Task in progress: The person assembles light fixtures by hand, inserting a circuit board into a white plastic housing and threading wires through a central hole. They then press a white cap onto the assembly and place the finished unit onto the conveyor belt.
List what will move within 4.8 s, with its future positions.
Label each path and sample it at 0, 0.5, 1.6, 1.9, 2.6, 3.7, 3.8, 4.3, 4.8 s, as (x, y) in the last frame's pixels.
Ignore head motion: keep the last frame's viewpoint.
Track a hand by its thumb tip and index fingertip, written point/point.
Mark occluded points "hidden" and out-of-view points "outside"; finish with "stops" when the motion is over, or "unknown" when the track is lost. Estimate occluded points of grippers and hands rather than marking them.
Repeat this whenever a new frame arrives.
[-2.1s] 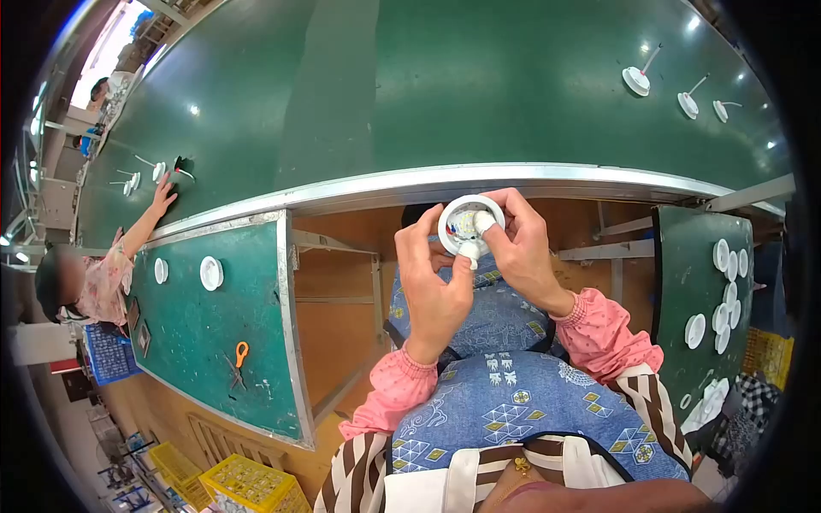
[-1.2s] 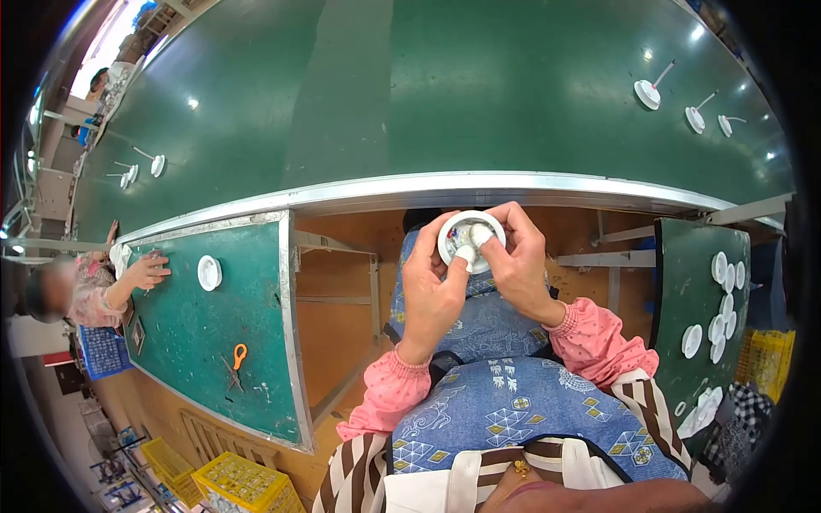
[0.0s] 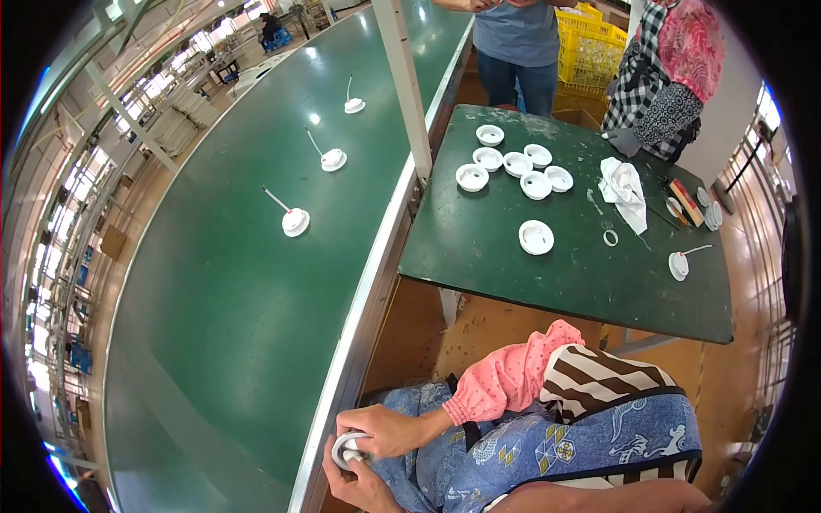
white round light fixture with circuit board and wire: (351, 450) (363, 463) (355, 465) (339, 462) (342, 467) (327, 476) (332, 473) (248, 280) (253, 283)
left hand: (348, 453)/(336, 441) (359, 464)/(343, 453) (351, 471)/(335, 459) (332, 473)/(317, 458) (344, 477)/(325, 463) (328, 486)/(307, 476) (339, 488)/(307, 478) outside (367, 498)/(358, 487)
right hand: (352, 442)/(348, 436) (359, 453)/(354, 446) (349, 457)/(341, 455) (336, 455)/(330, 454) (341, 460)/(326, 455) (334, 479)/(312, 468) (338, 469)/(312, 467) (250, 277)/(232, 280) (268, 350)/(250, 346)

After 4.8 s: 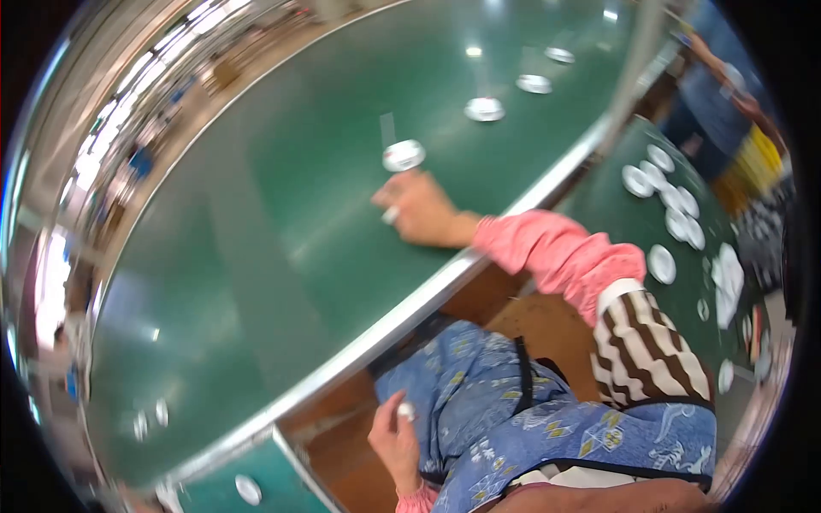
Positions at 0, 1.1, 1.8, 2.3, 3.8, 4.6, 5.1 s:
left hand: (402, 410)/(401, 395) (356, 300)/(346, 288) (363, 300)/(359, 294) (331, 293)/(330, 282) (333, 297)/(334, 290) (337, 297)/(341, 284) (339, 295)/(342, 286)
right hand: (397, 215)/(381, 202) (418, 251)/(419, 250) (422, 259)/(421, 261) (335, 258)/(326, 255) (316, 236)/(312, 235) (384, 229)/(376, 229) (385, 231)/(377, 229)

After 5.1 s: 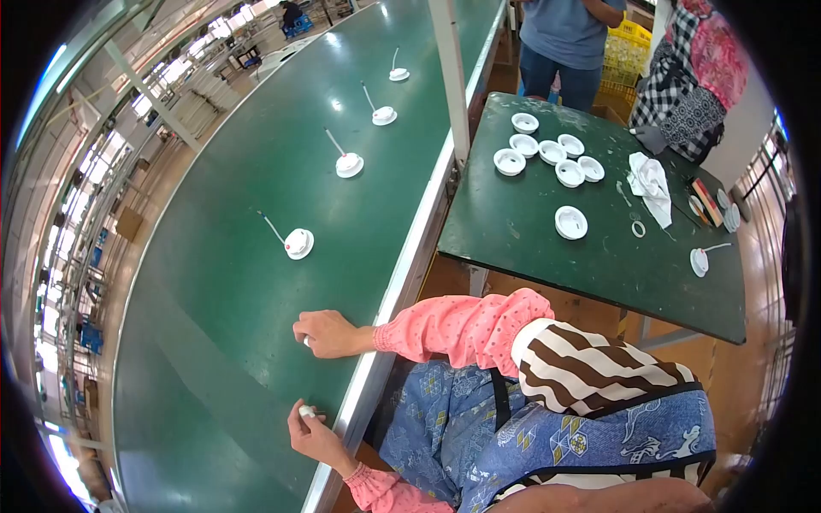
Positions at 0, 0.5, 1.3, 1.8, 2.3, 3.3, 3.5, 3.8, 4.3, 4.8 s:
right hand: (313, 339)/(306, 340) (316, 342)/(309, 342) (314, 339)/(309, 340) (312, 337)/(306, 339) (364, 209)/(356, 210) (294, 364)/(290, 367) (295, 367)/(290, 370) (297, 362)/(292, 365) (295, 373)/(285, 381) (317, 316)/(306, 324)

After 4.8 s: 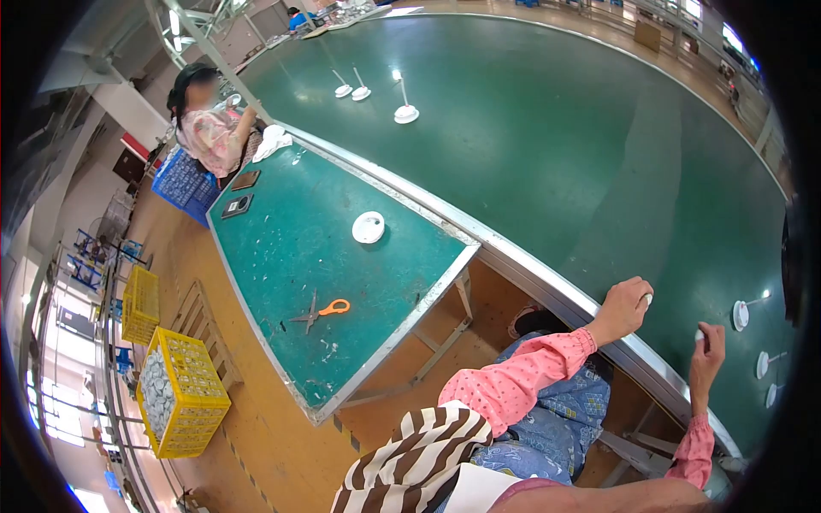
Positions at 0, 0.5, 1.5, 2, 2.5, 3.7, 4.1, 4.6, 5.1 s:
left hand: (646, 296)/(648, 295) (639, 300)/(651, 297) (655, 311)/(658, 310) (650, 308)/(649, 301) (649, 309)/(647, 304) (649, 303)/(655, 302) stops
right hand: (704, 338)/(703, 327) (703, 373)/(709, 363) (702, 372)/(706, 370) (701, 371)/(703, 371) (700, 372)/(702, 373) (701, 371)/(705, 370) stops

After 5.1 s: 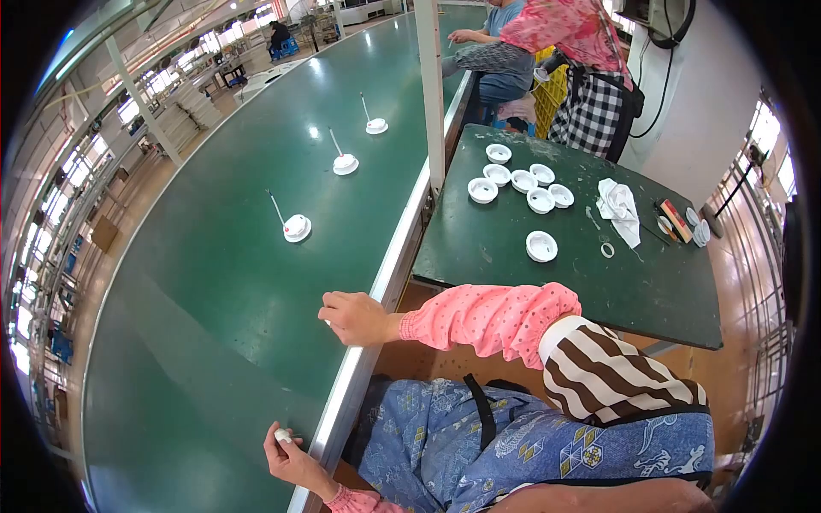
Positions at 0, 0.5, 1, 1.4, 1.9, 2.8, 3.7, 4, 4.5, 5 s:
left hand: (281, 436)/(277, 424) (280, 437)/(276, 425) (283, 436)/(275, 423) (299, 457)/(292, 448) outside (252, 463)/(249, 457) (251, 458)/(251, 456) (250, 459)/(261, 461) (249, 465)/(262, 459) (246, 466)/(260, 464)
right hand: (334, 323)/(329, 319) (334, 323)/(331, 320) (328, 323)/(316, 323) (258, 403)/(248, 407) (257, 407)/(249, 411) (232, 398)/(225, 401) (227, 410)/(223, 410) stops

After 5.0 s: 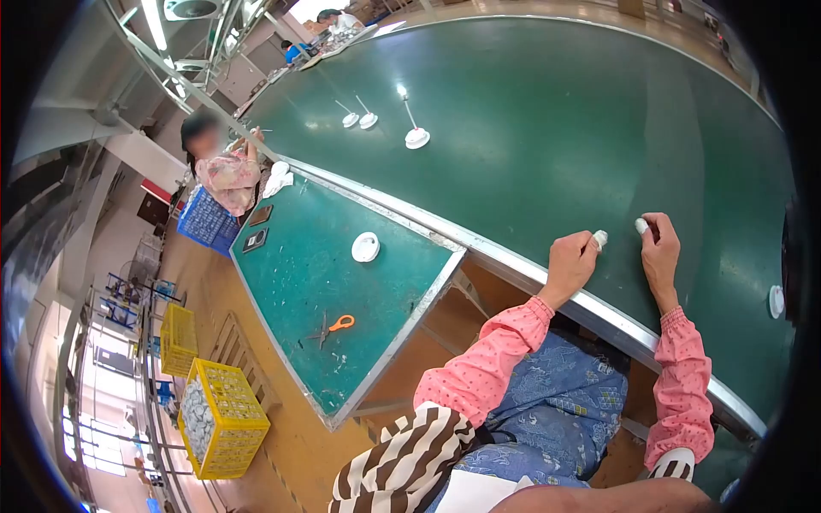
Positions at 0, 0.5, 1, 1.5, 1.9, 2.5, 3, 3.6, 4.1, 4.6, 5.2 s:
left hand: (594, 236)/(593, 251) (594, 231)/(593, 247) (574, 242)/(576, 245) (376, 253)/(347, 224) (377, 258)/(355, 236) (483, 223)/(475, 196) (551, 221)/(549, 219) (560, 233)/(557, 224) stops
right hand: (646, 224)/(647, 219) (643, 224)/(644, 222) (635, 240)/(637, 237) (638, 240)/(639, 239) (630, 252)/(632, 250) (626, 257)/(627, 254) (616, 259)/(616, 254) (596, 245)/(597, 240) (596, 245)/(597, 241) (601, 245)/(600, 240) (632, 274)/(635, 275)

